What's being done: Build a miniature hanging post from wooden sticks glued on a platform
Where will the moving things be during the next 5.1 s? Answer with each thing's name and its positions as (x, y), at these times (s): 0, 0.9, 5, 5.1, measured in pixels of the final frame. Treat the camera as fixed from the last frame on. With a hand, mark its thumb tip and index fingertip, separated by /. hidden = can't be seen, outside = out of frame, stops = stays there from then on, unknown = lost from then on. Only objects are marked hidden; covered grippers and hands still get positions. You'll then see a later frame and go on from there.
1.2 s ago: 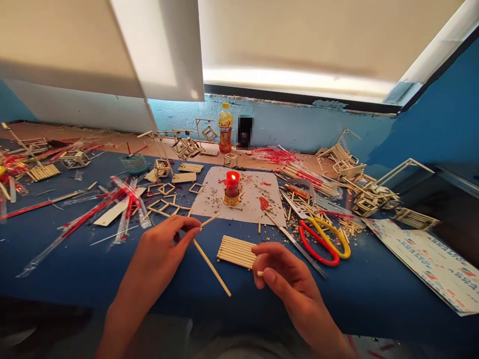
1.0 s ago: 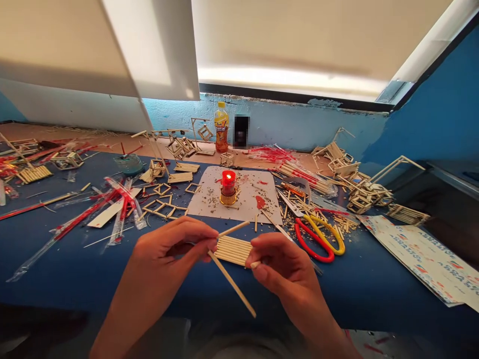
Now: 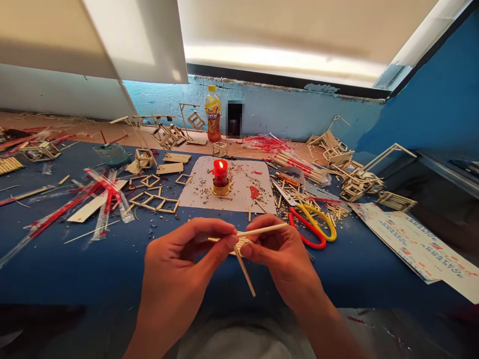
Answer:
L-shaped wooden stick post: (242, 265) (228, 288) (238, 345) outside
short wooden stick: (242, 243) (270, 232) hidden hidden
left hand: (236, 235)/(229, 234) (213, 228)/(205, 227) (278, 299)/(259, 282) (281, 285)/(256, 279)
right hand: (239, 252)/(249, 234) (268, 234)/(261, 215) unknown

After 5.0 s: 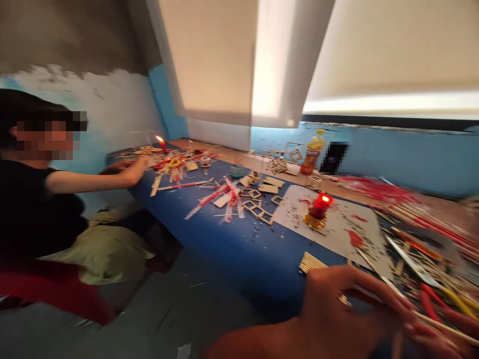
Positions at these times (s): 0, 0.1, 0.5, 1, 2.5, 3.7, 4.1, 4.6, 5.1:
L-shaped wooden stick post: (398, 339) (405, 354) (414, 352) (407, 346) (398, 344) (389, 345) (392, 345) (403, 323) (407, 306)
short wooden stick: hidden hidden hidden hidden hidden (393, 321) (396, 321) (410, 319) (407, 314)
left hand: (455, 331)/(400, 315) (453, 327)/(400, 309) (401, 296)/(382, 294) (401, 295)/(380, 291) (406, 300)/(382, 289) (397, 306)/(395, 304) (399, 307)/(391, 303) (403, 331)/(430, 314) (398, 320)/(418, 300)

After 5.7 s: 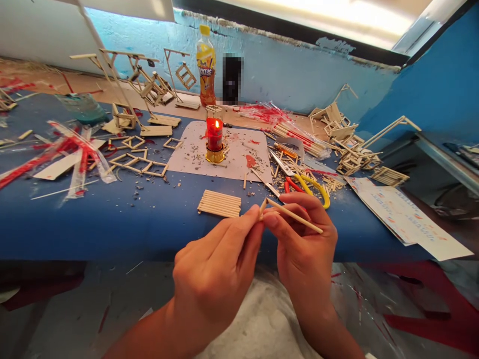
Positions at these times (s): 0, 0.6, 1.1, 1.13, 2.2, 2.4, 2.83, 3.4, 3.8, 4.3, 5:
L-shaped wooden stick post: (263, 206) (261, 207) (257, 205) (257, 205) (258, 208) (259, 210) (261, 213) (261, 215) (258, 214) (255, 212) (247, 208)
short wooden stick: (263, 216) (261, 217) (262, 214) (262, 214) (262, 217) (264, 218) (265, 220) (265, 223) (262, 221) (262, 220) (255, 210)
left hand: (263, 224)/(262, 211) (258, 222)/(260, 213) (251, 221)/(255, 213) (251, 220)/(256, 212) (248, 220)/(255, 216) (251, 222)/(258, 221) (251, 224)/(260, 224) (250, 227)/(257, 228) (248, 226)/(255, 227) (246, 226)/(253, 223) (247, 218)/(249, 220)
right hand: (263, 218)/(286, 201) (261, 215)/(279, 204) (266, 222)/(293, 197) (269, 220)/(297, 197) (271, 219)/(298, 208) (275, 219)/(297, 208) (271, 224)/(303, 210) (271, 222)/(296, 208) (270, 221)/(292, 208) (267, 221)/(288, 211) (257, 213)/(280, 195)

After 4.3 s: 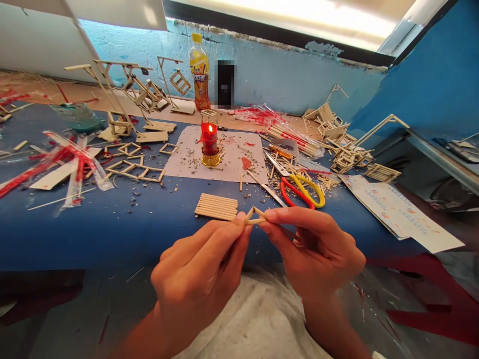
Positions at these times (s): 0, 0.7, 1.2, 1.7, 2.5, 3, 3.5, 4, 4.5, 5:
L-shaped wooden stick post: (250, 213) (242, 211) (241, 216) (141, 163) (139, 198) stops
short wooden stick: (256, 221) (249, 212) (249, 215) (247, 210) (233, 219) (209, 200) (203, 197) (207, 195) (201, 190) (196, 188)
translucent glue stick with burnt tip: hidden hidden hidden hidden hidden hidden (246, 138) (246, 139) (218, 117) (211, 120)
left hand: (241, 228)/(247, 225) (243, 219)/(244, 221) (246, 221)/(237, 227) (143, 163)/(147, 163) (240, 210)/(242, 217) (216, 200)/(216, 202) (205, 197)/(206, 198) (207, 194)/(209, 195) (203, 189)/(201, 189) (195, 187)/(195, 187)
right hand: (262, 222)/(279, 212) (251, 215)/(272, 196) (249, 217)/(270, 191) (250, 209)/(265, 182) (238, 229)/(234, 202) (245, 144)/(243, 136) (240, 143)/(241, 139) (241, 132)/(242, 132) (220, 118)/(224, 104) (218, 120)/(214, 107)

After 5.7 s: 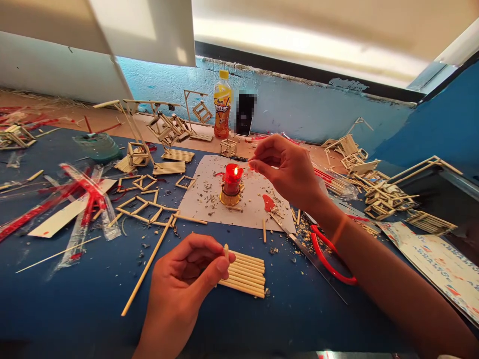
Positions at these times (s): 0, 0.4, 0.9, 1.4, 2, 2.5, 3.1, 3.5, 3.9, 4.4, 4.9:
short wooden stick: (226, 252) (225, 253) (224, 254) (224, 244) (236, 247) (238, 250) (238, 250) (239, 249) (237, 251) (239, 248) (239, 246)
translucent glue stick with burnt tip: (244, 165) (243, 161) (244, 160) (258, 221) (251, 237) (249, 238) (249, 239) (251, 237) (250, 238) (251, 236) (259, 236)
left hand: (228, 254)/(217, 254) (227, 255)/(217, 257) (225, 257)/(214, 258) (228, 246)/(219, 248) (242, 252)/(232, 251) (245, 250)/(235, 250) (243, 250)/(235, 252) (244, 249)/(236, 251) stops
right hand: (251, 164)/(257, 159) (251, 164)/(257, 160) (249, 162)/(259, 163) (266, 197)/(268, 192) (255, 220)/(256, 215) (255, 222)/(259, 220) (256, 222)/(263, 220) (256, 222)/(263, 221) (257, 226)/(264, 224) (261, 229)/(266, 225) (266, 244)/(268, 235)

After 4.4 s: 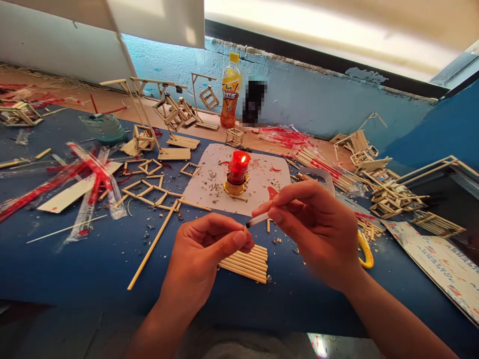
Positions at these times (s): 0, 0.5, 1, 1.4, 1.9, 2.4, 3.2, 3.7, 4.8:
short wooden stick: (245, 230) (245, 228) (243, 186) (233, 164) (230, 167) (218, 155) (296, 219) (291, 217) (300, 221)
translucent glue stick with burnt tip: (258, 219) (267, 219) (275, 174) (259, 149) (251, 149) (255, 146) (347, 248) (323, 238) (317, 237)
left hand: (252, 229)/(243, 230) (253, 229)/(243, 230) (254, 196)/(241, 192) (244, 165)/(230, 166) (241, 170)/(228, 169) (223, 155)/(196, 154) unknown
right hand: (269, 213)/(275, 209) (273, 229)/(278, 216) (283, 188)/(298, 168) (262, 149)/(262, 146) (259, 155)/(258, 152) (265, 149)/(270, 146) (373, 261)/(410, 265) (338, 247)/(374, 251) (313, 249)/(384, 276)

